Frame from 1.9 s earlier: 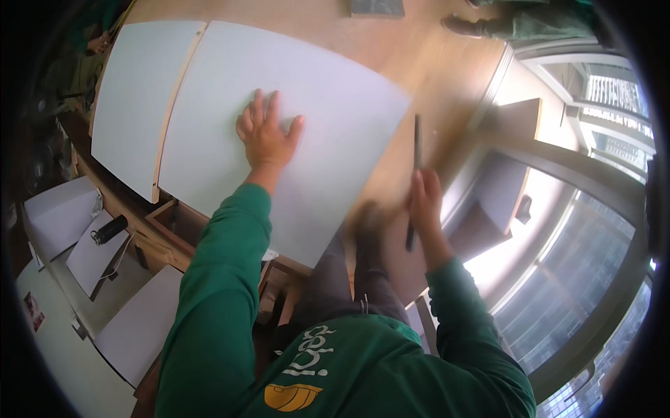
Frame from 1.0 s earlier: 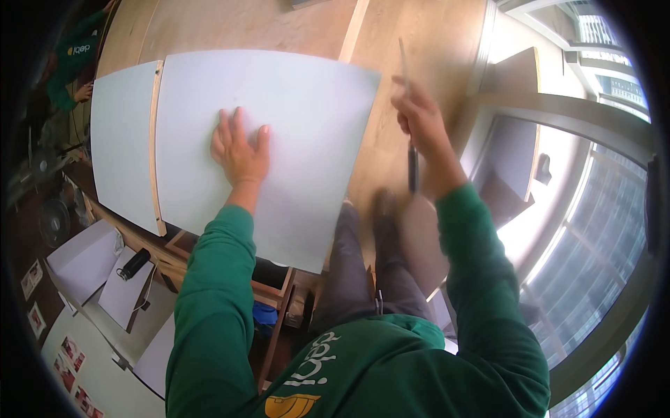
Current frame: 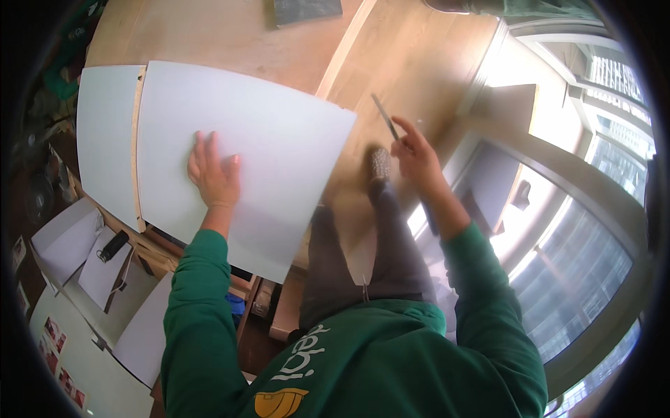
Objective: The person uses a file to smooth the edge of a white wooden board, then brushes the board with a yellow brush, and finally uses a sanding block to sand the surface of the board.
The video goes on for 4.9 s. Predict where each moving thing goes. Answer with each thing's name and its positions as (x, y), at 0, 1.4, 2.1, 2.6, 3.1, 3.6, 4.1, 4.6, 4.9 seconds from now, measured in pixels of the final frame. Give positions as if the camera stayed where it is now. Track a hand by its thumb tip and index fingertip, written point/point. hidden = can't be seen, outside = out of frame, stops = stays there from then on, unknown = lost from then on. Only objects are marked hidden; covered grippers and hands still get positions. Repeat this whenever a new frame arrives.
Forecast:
metal file with black handle: (407, 153) (405, 130) (401, 131) (390, 120) (400, 124) (411, 126) (378, 127) (400, 129) (387, 129)
right hand: (394, 145)/(392, 125) (401, 136)/(386, 119) (393, 135)/(380, 118) (383, 126)/(368, 108) (387, 126)/(373, 110) (389, 109)/(388, 108) (351, 110)/(363, 115) (383, 128)/(378, 124) (371, 132)/(358, 122)

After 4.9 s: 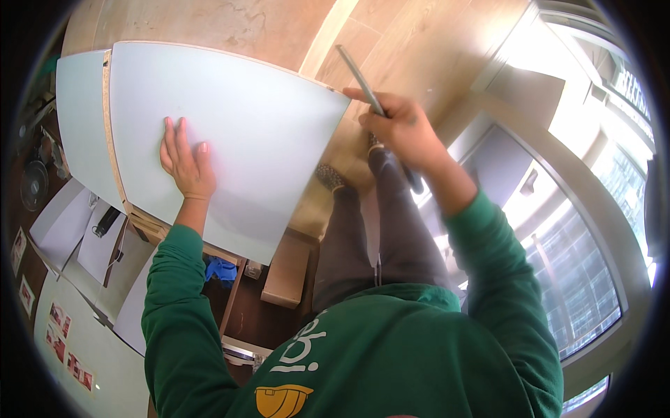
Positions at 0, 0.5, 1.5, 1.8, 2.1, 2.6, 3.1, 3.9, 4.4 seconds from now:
metal file with black handle: (385, 117) (382, 118) (368, 168) (366, 168) (380, 155) (374, 122) (373, 136) (401, 149) (389, 157)
right hand: (365, 120)/(350, 104) (361, 103)/(351, 99) (365, 133)/(343, 132) (359, 131)/(338, 132) (368, 123)/(349, 125) (353, 108)/(342, 98) (357, 100)/(345, 110) (389, 139)/(388, 117) (379, 149)/(376, 124)

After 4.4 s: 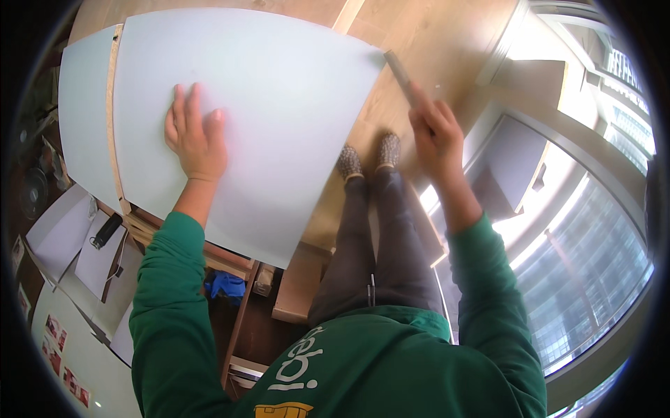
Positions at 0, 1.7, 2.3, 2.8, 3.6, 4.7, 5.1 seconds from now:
metal file with black handle: (427, 121) (434, 72) (436, 79) (424, 69) (412, 133) (392, 164) (385, 176)
right hand: (415, 115)/(412, 85) (417, 65)/(413, 41) (426, 70)/(407, 54) (419, 64)/(399, 52) (397, 120)/(402, 121) (380, 140)/(386, 140) (372, 155)/(378, 156)

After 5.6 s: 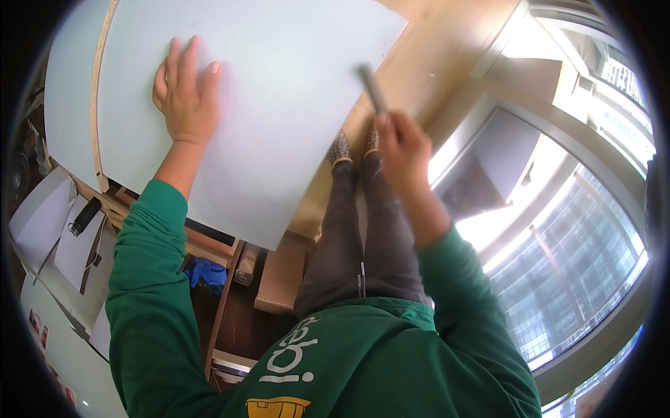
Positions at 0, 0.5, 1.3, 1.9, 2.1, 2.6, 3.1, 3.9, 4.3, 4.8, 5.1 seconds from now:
metal file with black handle: (389, 130) (418, 66) (374, 145) (378, 152) (382, 115) (362, 175) (361, 142) (360, 145) (367, 136) (355, 168) (350, 157)
right hand: (380, 112)/(381, 118) (404, 52)/(402, 64) (359, 133)/(361, 143) (371, 129)/(368, 142) (376, 102)/(372, 118) (357, 154)/(359, 156) (351, 138)/(354, 148) (352, 141)/(345, 154) (355, 126)/(350, 140) (346, 155)/(346, 162) (338, 151)/(339, 158)

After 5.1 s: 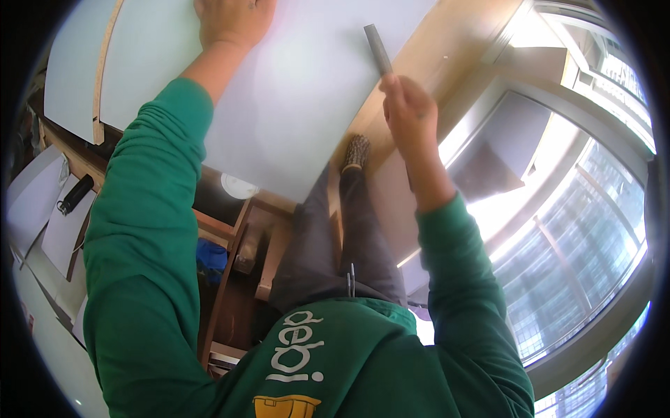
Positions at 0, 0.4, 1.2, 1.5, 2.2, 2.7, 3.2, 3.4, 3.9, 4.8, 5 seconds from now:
metal file with black handle: (395, 96) (392, 105) (403, 100) (369, 180) (373, 135) (364, 175) (386, 121) (399, 122) (372, 166) (357, 179) (358, 165)
right hand: (384, 88)/(380, 99) (383, 98)/(381, 114) (397, 79)/(389, 95) (359, 167)/(361, 174) (361, 129)/(360, 139) (363, 146)/(360, 158) (385, 104)/(376, 120) (400, 93)/(386, 108) (362, 154)/(363, 159) (346, 168)/(348, 174) (350, 153)/(348, 161)

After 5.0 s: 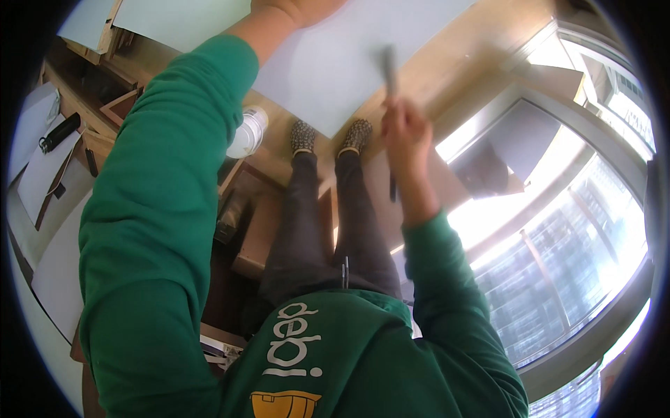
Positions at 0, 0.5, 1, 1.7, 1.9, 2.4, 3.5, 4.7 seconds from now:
metal file with black handle: (393, 115) (371, 161) (374, 127) (359, 187) (353, 159) (349, 151) (361, 131) (373, 155)
right hand: (388, 99)/(381, 110) (371, 134)/(366, 143) (363, 121)/(361, 131) (349, 169)/(353, 175) (343, 148)/(348, 156) (341, 141)/(344, 149) (351, 125)/(353, 141) (360, 143)/(362, 152)

